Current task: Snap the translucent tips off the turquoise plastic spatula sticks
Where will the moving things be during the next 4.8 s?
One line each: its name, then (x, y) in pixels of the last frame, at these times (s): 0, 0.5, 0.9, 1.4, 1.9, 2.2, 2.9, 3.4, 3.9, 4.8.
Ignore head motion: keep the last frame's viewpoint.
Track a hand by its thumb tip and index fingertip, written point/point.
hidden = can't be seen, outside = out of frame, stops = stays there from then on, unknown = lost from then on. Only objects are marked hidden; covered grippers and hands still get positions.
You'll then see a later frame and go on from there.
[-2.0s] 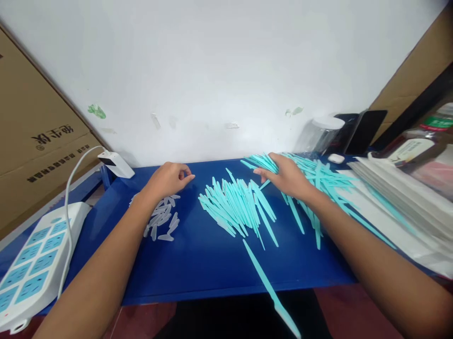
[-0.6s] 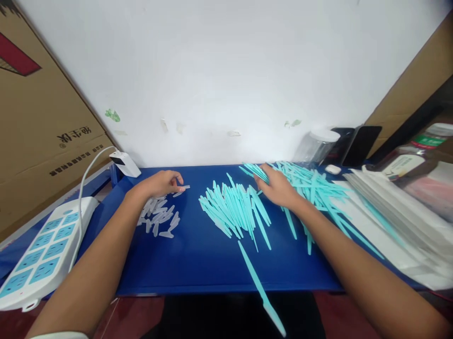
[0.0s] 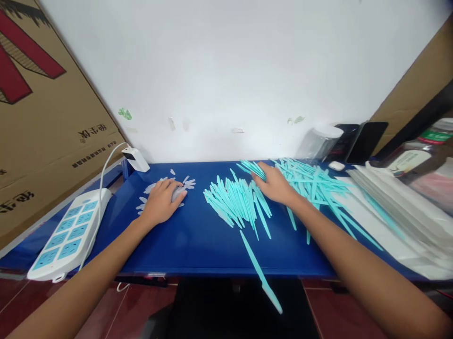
bunch of turquoise plastic sticks: (255, 169) (258, 165) (250, 174) (252, 171) (243, 177) (247, 172) (242, 179) (245, 173) (249, 173) (249, 174)
handful of translucent tips: (177, 193) (193, 165) (212, 176) (216, 181) (221, 196) (212, 202) (213, 202) (208, 190) (207, 185) (206, 182)
left hand: (185, 192)/(183, 187) (200, 165)/(195, 174) (222, 174)/(219, 185) (223, 179)/(223, 192) (237, 195)/(233, 210) (228, 187)/(228, 203) (231, 186)/(220, 204) (219, 170)/(211, 184) (218, 169)/(212, 180) (218, 168)/(211, 178)
right hand: (253, 175)/(258, 177) (253, 170)/(257, 174) (244, 176)/(248, 181) (244, 174)/(252, 184) (232, 183)/(237, 192) (237, 183)/(239, 190) (230, 188)/(236, 198) (238, 178)/(245, 186) (236, 183)/(246, 183) (236, 182)/(244, 184)

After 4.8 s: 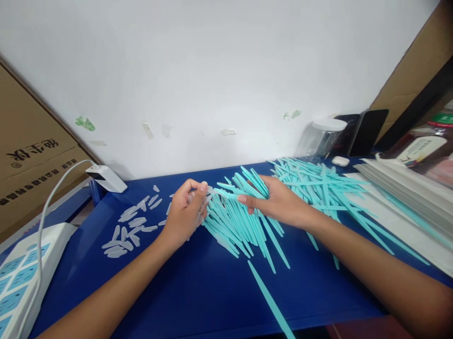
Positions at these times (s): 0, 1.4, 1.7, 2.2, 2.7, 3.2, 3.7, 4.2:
handful of translucent tips: (198, 202) (203, 206) (205, 203) (207, 203) (209, 206) (201, 206) (196, 207) (195, 206)
single translucent tip: hidden hidden hidden hidden hidden (211, 191) (212, 250) (212, 250)
left hand: (212, 182)/(204, 195) (214, 186)/(208, 201) (219, 192)/(216, 206) (217, 191)/(214, 205) (219, 194)/(219, 209) (212, 187)/(215, 189) (212, 185)/(215, 190) (213, 184)/(212, 192)
right hand: (238, 198)/(247, 199) (235, 201)/(246, 198) (240, 203)/(248, 201) (240, 201)/(246, 199) (239, 202)/(246, 201) (247, 185)/(253, 190) (245, 189)/(249, 193) (245, 191)/(247, 194)

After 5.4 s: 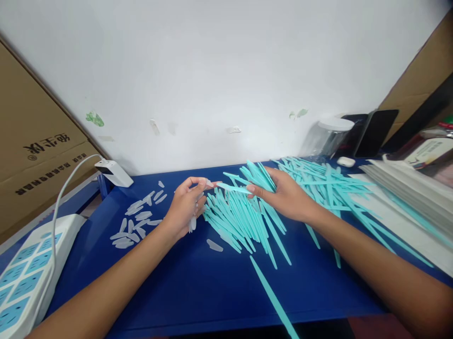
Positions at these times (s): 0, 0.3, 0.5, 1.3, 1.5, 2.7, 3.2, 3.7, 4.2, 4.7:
bunch of turquoise plastic sticks: (260, 178) (262, 175) (272, 165) (293, 154) (260, 178) (254, 183) (248, 187) (256, 182) (279, 163) (299, 152)
handful of translucent tips: (197, 202) (197, 202) (197, 202) (198, 204) (198, 205) (198, 209) (204, 212) (201, 204) stops
left hand: (211, 179)/(209, 187) (212, 178)/(209, 187) (210, 178)/(207, 187) (212, 179)/(211, 190) (213, 180)/(212, 190) (213, 179)/(210, 188) (222, 188)/(217, 197) (215, 180)/(214, 190) (213, 178)/(213, 188) (215, 182)/(216, 187)
right hand: (247, 185)/(248, 187) (249, 183)/(249, 180) (263, 172)/(267, 169) (280, 162)/(286, 171) (249, 182)/(263, 200) (244, 187)/(253, 196) (240, 192)/(246, 200) (246, 184)/(253, 194) (273, 167)/(276, 171) (295, 159)/(291, 163)

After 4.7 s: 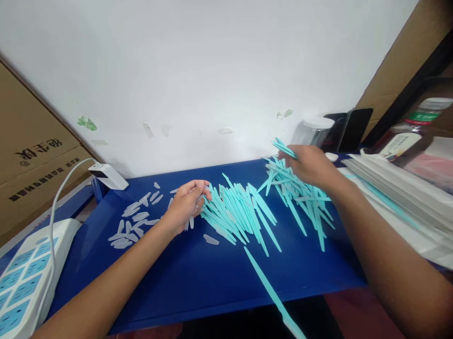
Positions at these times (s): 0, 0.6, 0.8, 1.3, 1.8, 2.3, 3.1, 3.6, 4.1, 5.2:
bunch of turquoise plastic sticks: (286, 150) (250, 178) (249, 178) (249, 178) (252, 175) (252, 174) (252, 178) (252, 178) (254, 172) (254, 184)
left hand: (209, 180)/(210, 185) (215, 184)/(211, 192) (218, 186)/(213, 192) (220, 189)/(219, 190) (218, 190)/(223, 185) (220, 193)/(223, 185) (222, 191)/(218, 206) (224, 193)/(224, 196) (223, 193)/(223, 193) (219, 186)/(217, 197)
right hand: (282, 157)/(280, 161) (238, 187)/(247, 190) (239, 186)/(247, 193) (241, 184)/(248, 194) (241, 183)/(252, 193) (241, 183)/(253, 193) (241, 184)/(254, 195) (241, 185)/(254, 194) (243, 183)/(254, 191) (242, 194)/(251, 197)

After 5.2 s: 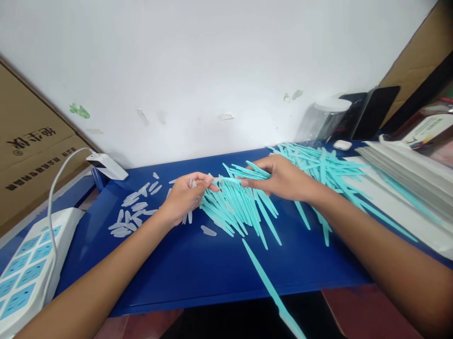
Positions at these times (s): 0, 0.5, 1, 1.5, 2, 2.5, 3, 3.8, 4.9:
bunch of turquoise plastic sticks: (253, 173) (252, 173) (247, 178) (256, 170) (262, 155) (260, 158) (261, 160) (261, 155) (255, 165)
handful of translucent tips: (195, 187) (196, 188) (204, 193) (194, 188) (189, 202) (192, 201) (193, 197) (193, 200) (197, 200)
left hand: (216, 175)/(215, 187) (218, 177)/(217, 186) (227, 190)/(225, 199) (215, 176)/(217, 187) (204, 165)/(207, 185) (211, 171)/(210, 187) (205, 179)/(210, 183) (212, 175)/(213, 185) (218, 181)/(217, 189)
right hand: (240, 184)/(250, 188) (239, 186)/(254, 191) (235, 195)/(251, 196) (241, 177)/(252, 189) (251, 162)/(257, 172) (251, 167)/(260, 172) (252, 166)/(259, 170) (251, 164)/(252, 166) (247, 170)/(255, 177)

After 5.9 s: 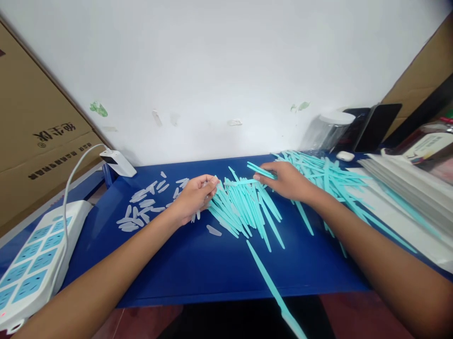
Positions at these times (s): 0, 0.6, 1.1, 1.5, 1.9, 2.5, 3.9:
handful of translucent tips: (203, 198) (204, 195) (204, 195) (204, 200) (201, 204) (202, 199) (208, 189)
left hand: (222, 176)/(215, 191) (225, 180)/(220, 188) (224, 179)/(225, 181) (220, 172)/(217, 186) (220, 174)/(208, 194) (220, 175)/(224, 185) (223, 181)/(224, 192)
right hand: (254, 174)/(269, 182) (257, 174)/(264, 181) (254, 174)/(265, 176) (255, 171)/(265, 179) (253, 174)/(260, 179) (251, 178)/(261, 185) (252, 175)/(256, 181)

